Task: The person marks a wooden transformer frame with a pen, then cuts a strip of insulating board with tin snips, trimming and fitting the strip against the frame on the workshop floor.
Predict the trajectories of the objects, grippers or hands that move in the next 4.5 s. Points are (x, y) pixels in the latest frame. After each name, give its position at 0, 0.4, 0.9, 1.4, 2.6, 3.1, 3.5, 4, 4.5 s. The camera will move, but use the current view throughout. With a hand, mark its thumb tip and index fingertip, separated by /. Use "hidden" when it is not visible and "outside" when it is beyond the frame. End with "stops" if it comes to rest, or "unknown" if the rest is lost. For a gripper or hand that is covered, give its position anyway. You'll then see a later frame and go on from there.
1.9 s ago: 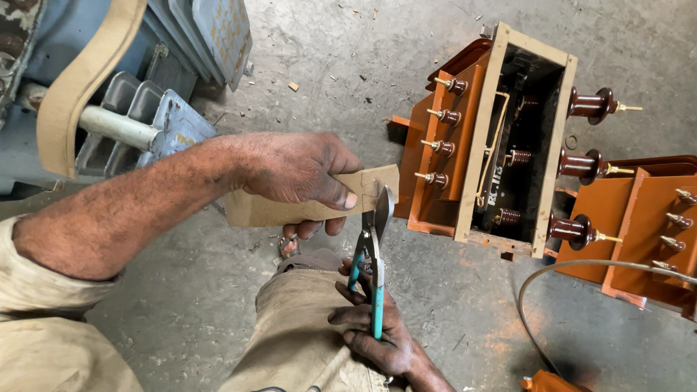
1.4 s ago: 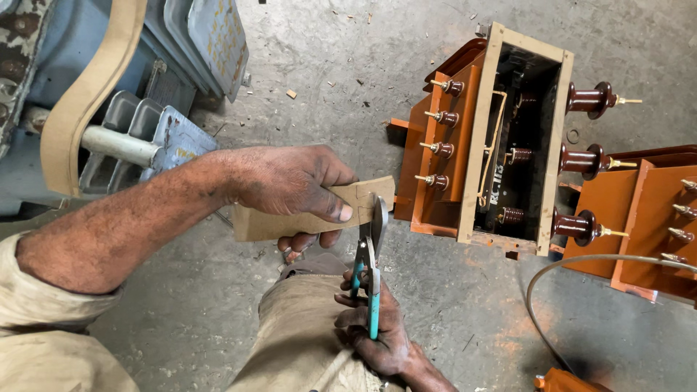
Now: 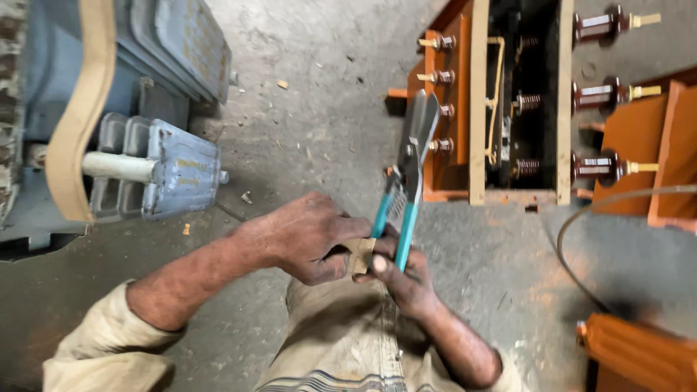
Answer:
teal-handled tin snips: (407, 174) (437, 195) (406, 243) (379, 259) (372, 254) (371, 250) stops
short tan insulating board strip: (351, 257) (357, 233) (307, 133) (324, 133) (321, 128) (319, 133) (295, 121) (285, 112) (288, 113)
left hand: (337, 260)/(361, 233) (329, 232)/(354, 239) (297, 149)/(338, 136) (284, 133)/(353, 114) (295, 141)/(358, 120) (290, 141)/(355, 121) (270, 151)/(329, 93) (279, 157)/(328, 92) (288, 163)/(334, 99)
right hand: (378, 263)/(361, 252) (376, 247)/(370, 249) (399, 308)/(387, 287) (395, 340)/(377, 324) (388, 335)/(367, 321) (380, 311)/(370, 310) (387, 331)/(370, 328) (380, 334)/(363, 322) (375, 334)/(359, 322)

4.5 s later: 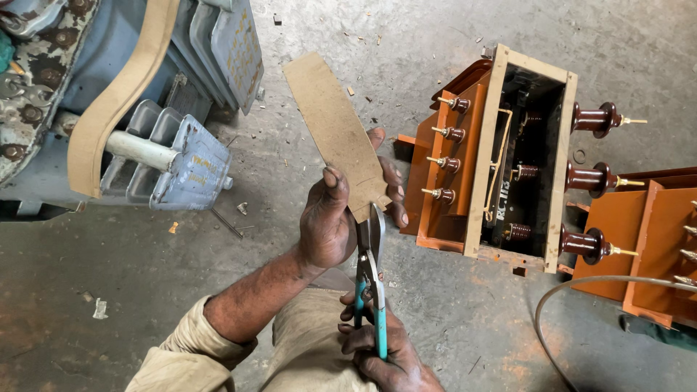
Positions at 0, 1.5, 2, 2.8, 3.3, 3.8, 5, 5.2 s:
teal-handled tin snips: (370, 277) (384, 270) (390, 262) (382, 257) (373, 254) (384, 270) (374, 278) (374, 276)
short tan insulating board strip: (338, 135) (317, 180) (332, 186) (331, 183) (325, 174) (341, 141) (405, 189) (408, 186)
left hand: (332, 179)/(378, 132) (381, 193)/(387, 194) (396, 197)/(403, 201) (388, 199)/(396, 196) (376, 193)/(382, 189) (317, 180)/(337, 172) (385, 176)/(418, 187) (385, 177)/(417, 192)
right hand: (365, 367)/(350, 353) (378, 349)/(365, 338) (375, 342)/(363, 331) (363, 329)/(352, 322) (362, 323)/(351, 316) (377, 342)/(370, 334) (385, 363)/(365, 350) (384, 361)/(364, 350)

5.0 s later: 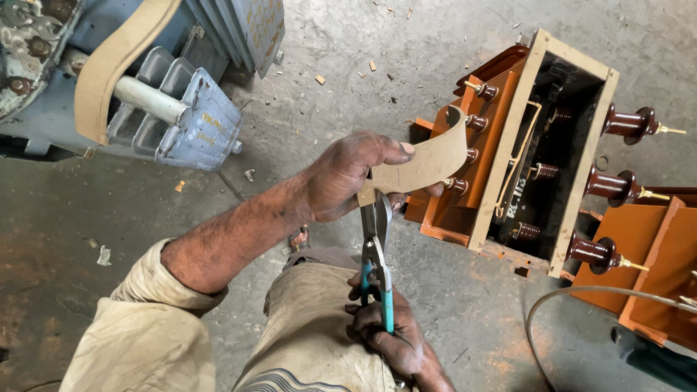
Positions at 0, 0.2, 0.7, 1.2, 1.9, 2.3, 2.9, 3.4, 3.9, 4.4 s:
teal-handled tin snips: (376, 257) (375, 255) (373, 260) (375, 275) (605, 314) (571, 312) (539, 288) (565, 279) (547, 271) (548, 269)
short tan insulating board strip: (423, 166) (426, 163) (437, 175) (452, 160) (509, 314) (491, 293) (486, 265) stops
left hand: (403, 148)/(436, 166) (403, 149)/(434, 171) (409, 165)/(433, 196) (412, 147)/(464, 165) (461, 296)/(461, 305) (455, 282)/(454, 282) (461, 262)/(454, 253) (465, 261)/(462, 252) (468, 261)/(466, 252) (450, 262)/(440, 234)
right hand: (376, 343)/(357, 328) (376, 340)/(356, 327) (365, 325)/(356, 320) (388, 315)/(379, 308) (542, 323)/(536, 303) (519, 307)/(517, 302) (512, 287)/(506, 289) (530, 285)/(540, 285) (520, 280)/(527, 281) (521, 278)/(528, 277)

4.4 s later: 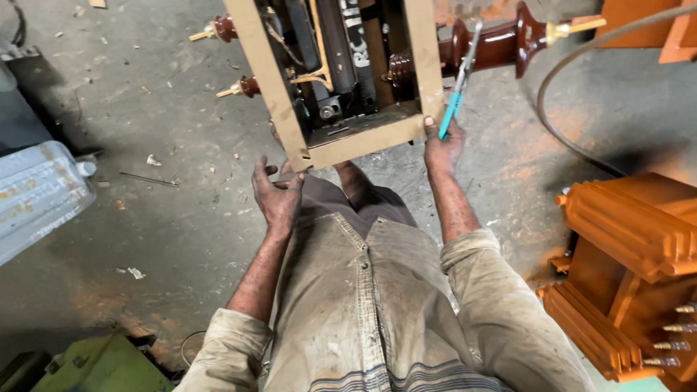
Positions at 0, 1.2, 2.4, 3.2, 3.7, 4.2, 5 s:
teal-handled tin snips: (461, 83) (464, 79) (188, 82) outside outside outside (24, 2)
short tan insulating board strip: (365, 142) (365, 138) hidden hidden hidden (344, 118) (344, 118)
left hand: (302, 176)/(265, 154) (312, 157)/(307, 152) outside outside outside outside outside
right hand: (426, 120)/(440, 109) (430, 117)/(444, 104) (191, 165)/(190, 152) (19, 5)/(21, 5) outside outside outside

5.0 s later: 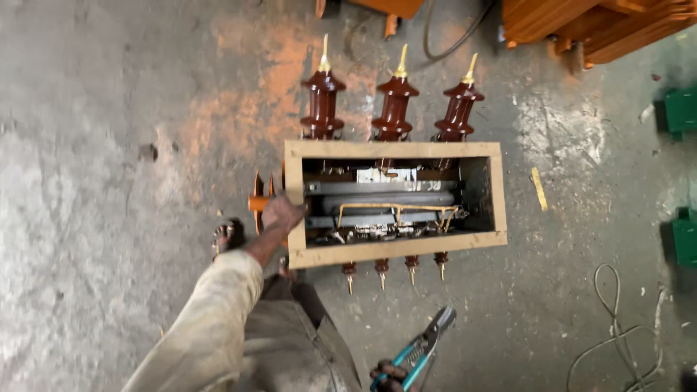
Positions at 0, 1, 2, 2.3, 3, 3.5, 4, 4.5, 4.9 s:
teal-handled tin snips: (419, 348) (303, 316) (144, 272) (109, 259) (91, 269) (91, 267) (115, 267) (129, 218) (154, 236)
short tan insulating board strip: (294, 204) (68, 187) (15, 186) outside outside outside outside (4, 269) (63, 230)
left hand: (307, 206)/(283, 188) (92, 216)/(105, 205) (64, 195)/(84, 209) (9, 178)/(33, 194) outside outside outside (3, 265)/(17, 257) (61, 238)/(97, 240)
right hand: (386, 369)/(383, 355) (262, 372)/(258, 352) (98, 368)/(97, 348) (49, 356)/(46, 337) (26, 352)/(19, 341) (39, 343)/(34, 331) (72, 332)/(67, 325) (58, 282)/(69, 279) (72, 266)/(85, 261)

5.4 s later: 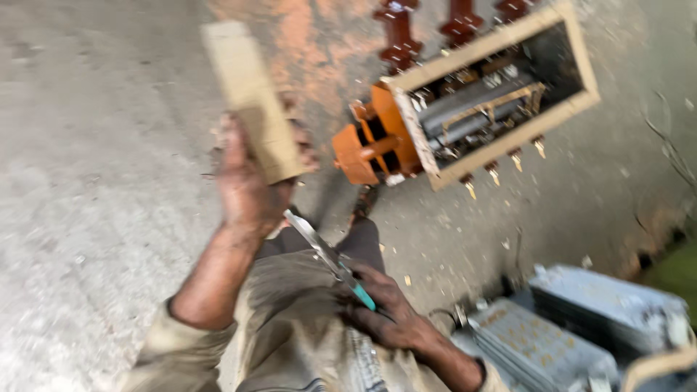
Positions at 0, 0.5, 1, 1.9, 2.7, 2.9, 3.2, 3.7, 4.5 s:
teal-handled tin snips: (330, 259) (340, 239) (340, 238) (337, 237) (338, 243) (338, 240) (337, 238) stops
short tan insulating board strip: (256, 103) (263, 100) (267, 106) (274, 121) (237, 102) (232, 98) (233, 107) (233, 105) (229, 114)
left hand: (223, 120)/(289, 103) (232, 113)/(301, 96) (234, 120)/(303, 101) (244, 129)/(307, 111) (216, 150)/(276, 81) (223, 154)/(283, 82) (228, 158)/(280, 83) (230, 164)/(282, 85) (225, 169)/(285, 98)
right hand: (349, 310)/(339, 292) (352, 298)/(339, 284) (347, 302)/(344, 299) (342, 295)/(338, 292) (342, 302)/(324, 279) (344, 301)/(326, 273) (342, 301)/(324, 270) (335, 303)/(317, 270) (327, 288)/(332, 284)

